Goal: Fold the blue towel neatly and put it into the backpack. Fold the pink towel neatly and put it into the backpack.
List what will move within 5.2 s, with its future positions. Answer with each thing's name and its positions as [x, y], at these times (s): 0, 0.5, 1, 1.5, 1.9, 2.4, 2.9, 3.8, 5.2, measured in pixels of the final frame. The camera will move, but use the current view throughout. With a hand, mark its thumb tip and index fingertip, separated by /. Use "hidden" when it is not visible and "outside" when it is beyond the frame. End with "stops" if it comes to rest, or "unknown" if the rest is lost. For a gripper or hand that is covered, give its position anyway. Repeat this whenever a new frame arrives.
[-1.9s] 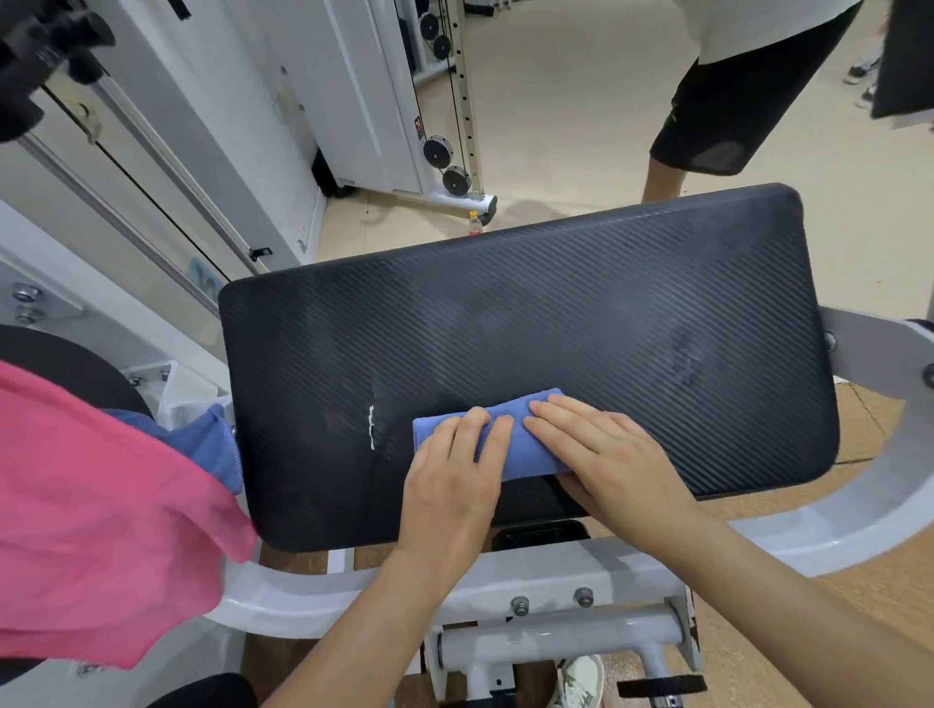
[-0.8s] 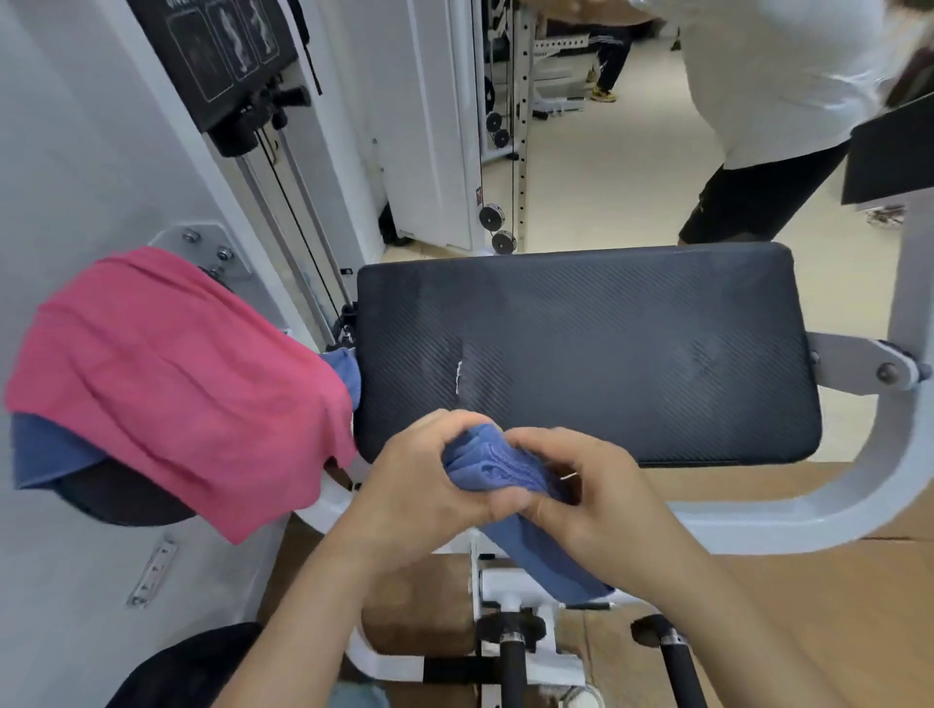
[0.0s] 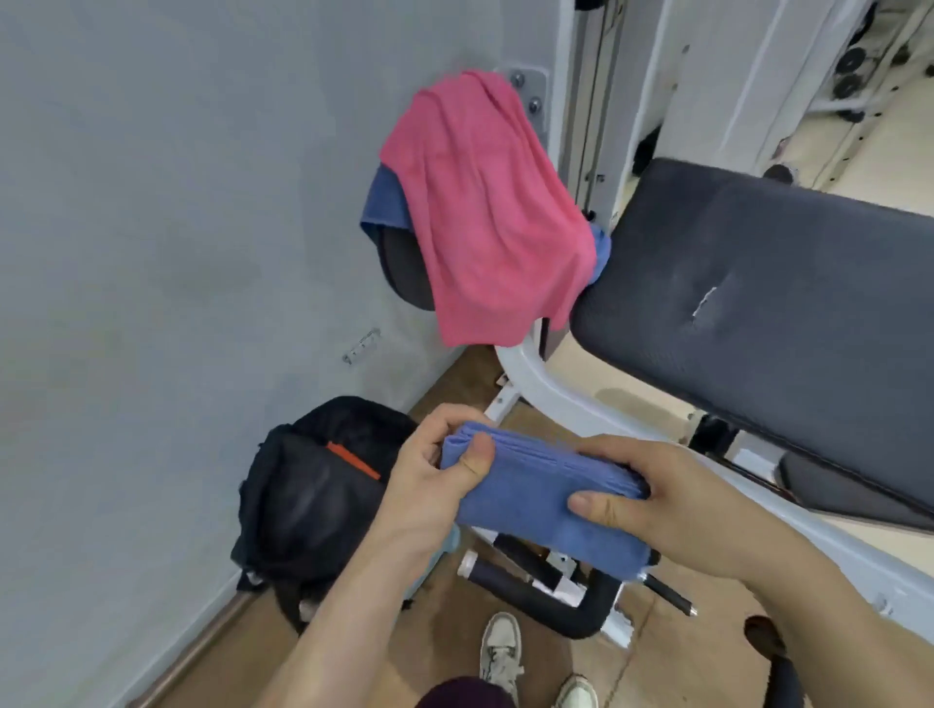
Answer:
folded blue towel: [544, 499] [417, 557] [390, 440] [354, 460] [354, 458] [372, 479] [373, 484] [350, 452] hidden
black backpack: [328, 504] [328, 504] [328, 504] [328, 493] [314, 481] [327, 486] [329, 490] [386, 434] [386, 434]
left hand: [500, 435]/[497, 440] [379, 551]/[372, 524] [309, 469]/[327, 439] [319, 496]/[332, 465] [292, 477]/[297, 472] [314, 496]/[336, 482] [316, 493]/[338, 477] [330, 454]/[341, 448] [428, 218]/[416, 182]
right hand: [565, 498]/[549, 471] [429, 570]/[440, 529] [383, 436]/[395, 418] [355, 451]/[355, 444] [352, 452]/[352, 440] [354, 498]/[363, 491] [371, 481]/[378, 480] [362, 403]/[361, 420] [518, 227]/[518, 212]

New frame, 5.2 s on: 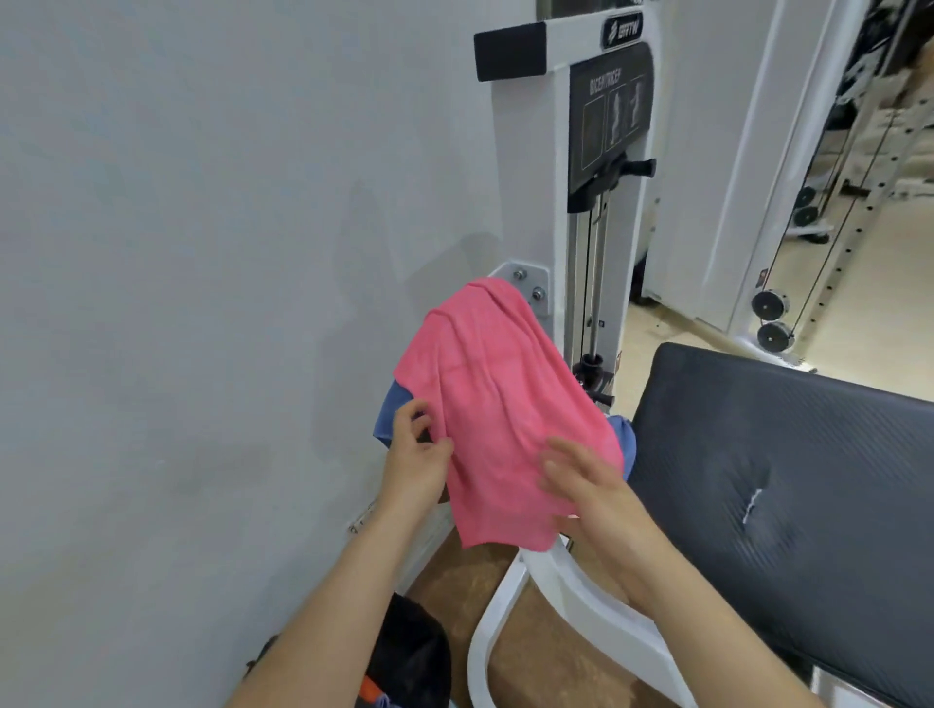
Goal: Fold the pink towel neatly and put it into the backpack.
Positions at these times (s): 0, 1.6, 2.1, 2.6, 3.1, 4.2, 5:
pink towel: [499, 409] [550, 334] [551, 211] [718, 541] [793, 570] [913, 614] [818, 594]
left hand: [446, 439]/[432, 401] [385, 223]/[393, 233] [442, 79]/[478, 99] [643, 362]/[643, 402] [710, 379]/[682, 411] [742, 540]/[729, 545] [609, 522]/[623, 532]
right hand: [544, 461]/[540, 437] [597, 260]/[586, 267] [745, 166]/[704, 156] outside outside [808, 424]/[810, 428] [725, 360]/[723, 366]

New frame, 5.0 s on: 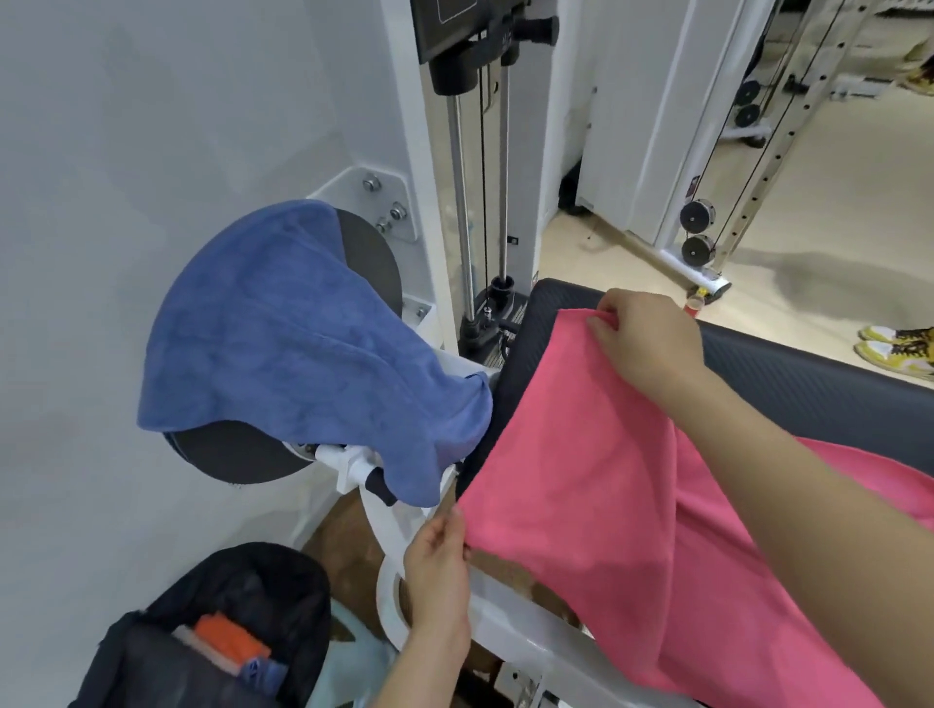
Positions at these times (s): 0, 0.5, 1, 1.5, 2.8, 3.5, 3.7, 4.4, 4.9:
pink towel: [679, 547] [672, 541] [719, 552] [709, 534] [736, 520] [718, 521] [715, 502] [788, 531] [838, 576]
left hand: [457, 507]/[474, 517] [475, 525]/[449, 555] [538, 504]/[553, 464] [671, 404]/[679, 386] [601, 310]/[618, 298] [853, 499]/[901, 428] outside outside outside
right hand: [602, 310]/[601, 315] [576, 295]/[593, 301] [738, 453]/[742, 393] outside outside outside outside outside outside

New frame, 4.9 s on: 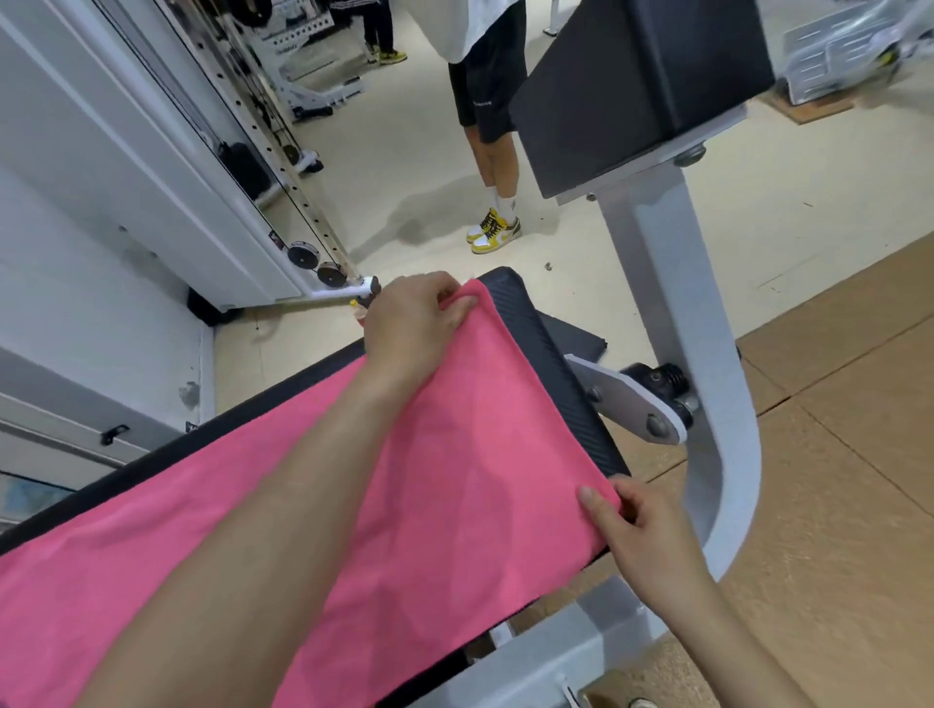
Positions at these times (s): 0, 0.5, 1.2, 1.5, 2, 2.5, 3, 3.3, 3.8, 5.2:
pink towel: [365, 540] [392, 521] [332, 530] [332, 530] [332, 530] [332, 530] [309, 562] [343, 545] [451, 485] [483, 474]
left hand: [469, 292]/[455, 308] [503, 263]/[490, 275] [534, 380]/[523, 351] [558, 445]/[553, 378] [96, 660]/[127, 622] outside outside outside [530, 635]/[508, 529] [508, 289]/[510, 287]
right hand: [578, 488]/[592, 526] [612, 478]/[630, 522] [560, 507]/[573, 444] [554, 513]/[578, 455] [349, 536]/[341, 491] outside outside outside [411, 357]/[398, 336] [610, 510]/[620, 501]

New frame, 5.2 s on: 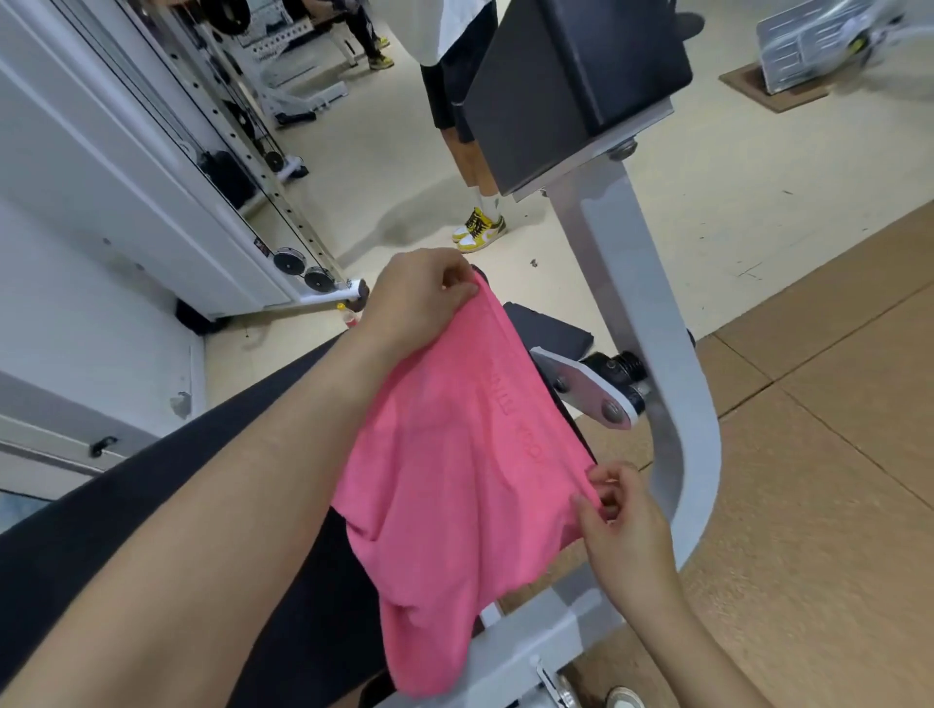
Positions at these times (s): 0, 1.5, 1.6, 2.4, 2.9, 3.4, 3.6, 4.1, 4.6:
pink towel: [460, 467] [426, 498] [341, 572] outside [244, 657] [248, 574] [242, 571] [233, 567] [235, 564]
left hand: [470, 284]/[471, 282] [124, 420]/[106, 415] outside outside [16, 653]/outside [26, 539]/[14, 531] [24, 535]/[0, 532] [25, 519]/[40, 501] [176, 541]/[155, 489]
right hand: [575, 495]/[583, 485] [555, 459]/[592, 462] [511, 523]/[545, 508] outside [330, 474]/[318, 475] [289, 376]/[289, 368] [290, 369]/[295, 362] [263, 396]/[257, 363] [231, 474]/[237, 405]

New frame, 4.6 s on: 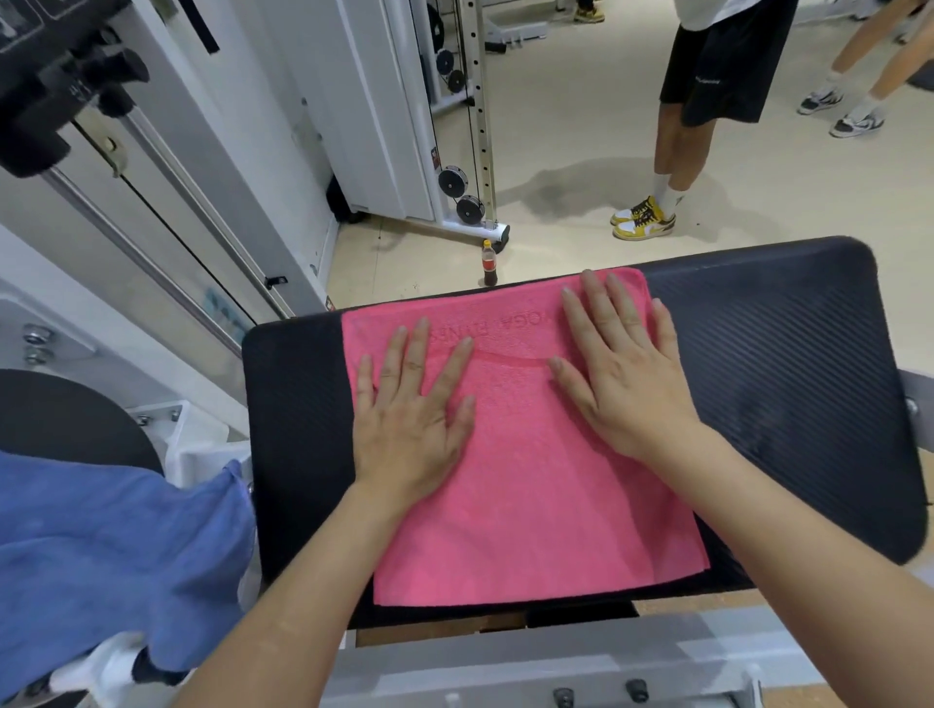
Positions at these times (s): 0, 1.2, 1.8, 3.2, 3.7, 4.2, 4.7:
pink towel: [514, 441] [517, 436] [515, 445] [492, 365] [501, 363] stops
left hand: [466, 394]/[459, 337] [395, 590]/[400, 596] [384, 609]/[390, 570] [341, 315]/[342, 327] [456, 347]/[436, 305] [487, 363]/[471, 300] [422, 452]/[412, 436]
right hand: [556, 354]/[572, 288] [679, 558]/[695, 585] [695, 569]/[681, 568] [613, 271]/[627, 276] [629, 276]/[632, 265] [551, 337]/[556, 279] [573, 331]/[579, 275]

